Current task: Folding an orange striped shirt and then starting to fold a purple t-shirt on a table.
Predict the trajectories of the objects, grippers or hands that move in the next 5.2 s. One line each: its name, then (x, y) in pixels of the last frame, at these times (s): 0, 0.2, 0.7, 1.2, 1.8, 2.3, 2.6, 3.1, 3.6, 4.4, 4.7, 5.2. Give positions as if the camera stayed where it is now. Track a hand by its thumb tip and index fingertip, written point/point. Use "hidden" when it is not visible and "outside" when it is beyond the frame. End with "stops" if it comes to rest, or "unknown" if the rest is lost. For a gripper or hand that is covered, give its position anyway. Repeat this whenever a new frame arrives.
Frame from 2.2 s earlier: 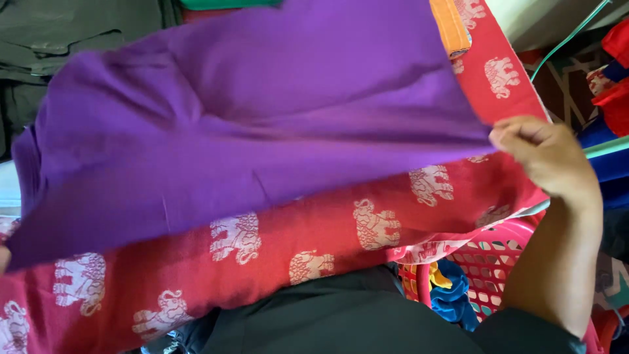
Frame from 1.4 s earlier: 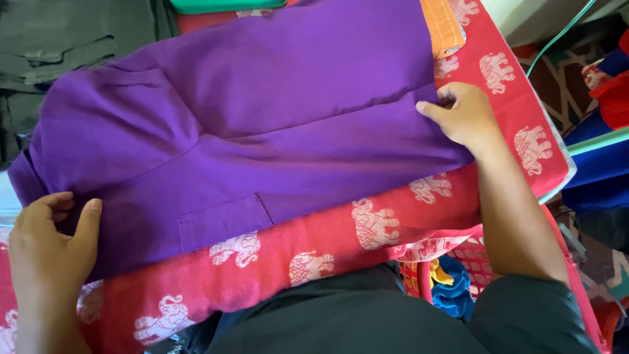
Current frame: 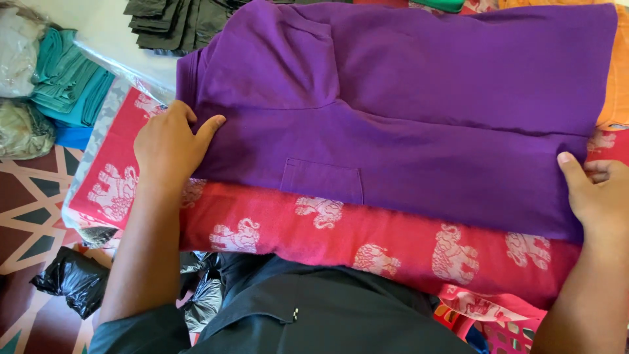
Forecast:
purple t-shirt: (388, 113) (389, 112) (387, 113) (388, 113) (388, 111) (382, 105) (382, 105) (382, 105) (382, 105) (387, 106) (391, 125) (381, 138)
left hand: (218, 118)/(187, 125) (211, 119)/(187, 127) (214, 124)/(156, 100) (171, 122)/(165, 138) (171, 114)/(147, 124) (343, 130)/(348, 118) (376, 158)/(383, 122) (375, 156)/(375, 107) (302, 125)/(299, 96) (187, 140)/(155, 125) (154, 157)/(121, 132) (197, 95)/(186, 96)
right hand: (569, 158)/(587, 170) (559, 162)/(584, 168) (561, 161)/(581, 171) (561, 162)/(586, 169) (561, 162)/(585, 173) (468, 135)/(477, 118) (410, 169)/(418, 126) (523, 163)/(553, 123) (574, 176)/(623, 145) (584, 213)/(593, 210) outside (539, 153)/(570, 129)

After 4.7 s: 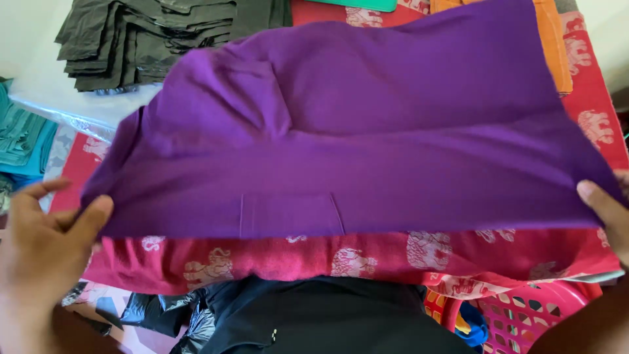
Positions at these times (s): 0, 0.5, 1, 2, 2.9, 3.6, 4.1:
purple t-shirt: (339, 133) (330, 148) (336, 149) (331, 148) (329, 139) (341, 143) (341, 143)
left hand: (97, 208)/(56, 188) (131, 138)/(122, 140) (183, 67)/(163, 106) (173, 110)/(170, 102) (223, 201)/(217, 152) (225, 194)/(218, 144) (208, 174)/(209, 143)
right hand: (589, 188)/(590, 182) (469, 140)/(491, 114) (261, 91)/(274, 89) (263, 110)/(258, 105) (276, 203)/(268, 142) (484, 174)/(526, 140) (488, 177)/(531, 144)

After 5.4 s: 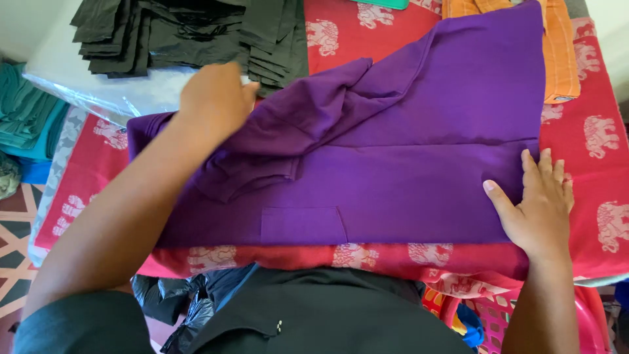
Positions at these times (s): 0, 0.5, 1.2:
left hand: (251, 84)/(231, 85) (280, 98)/(249, 110) (294, 82)/(298, 88)
right hand: (489, 184)/(529, 155) (525, 128)/(552, 105) (521, 33)/(527, 18)

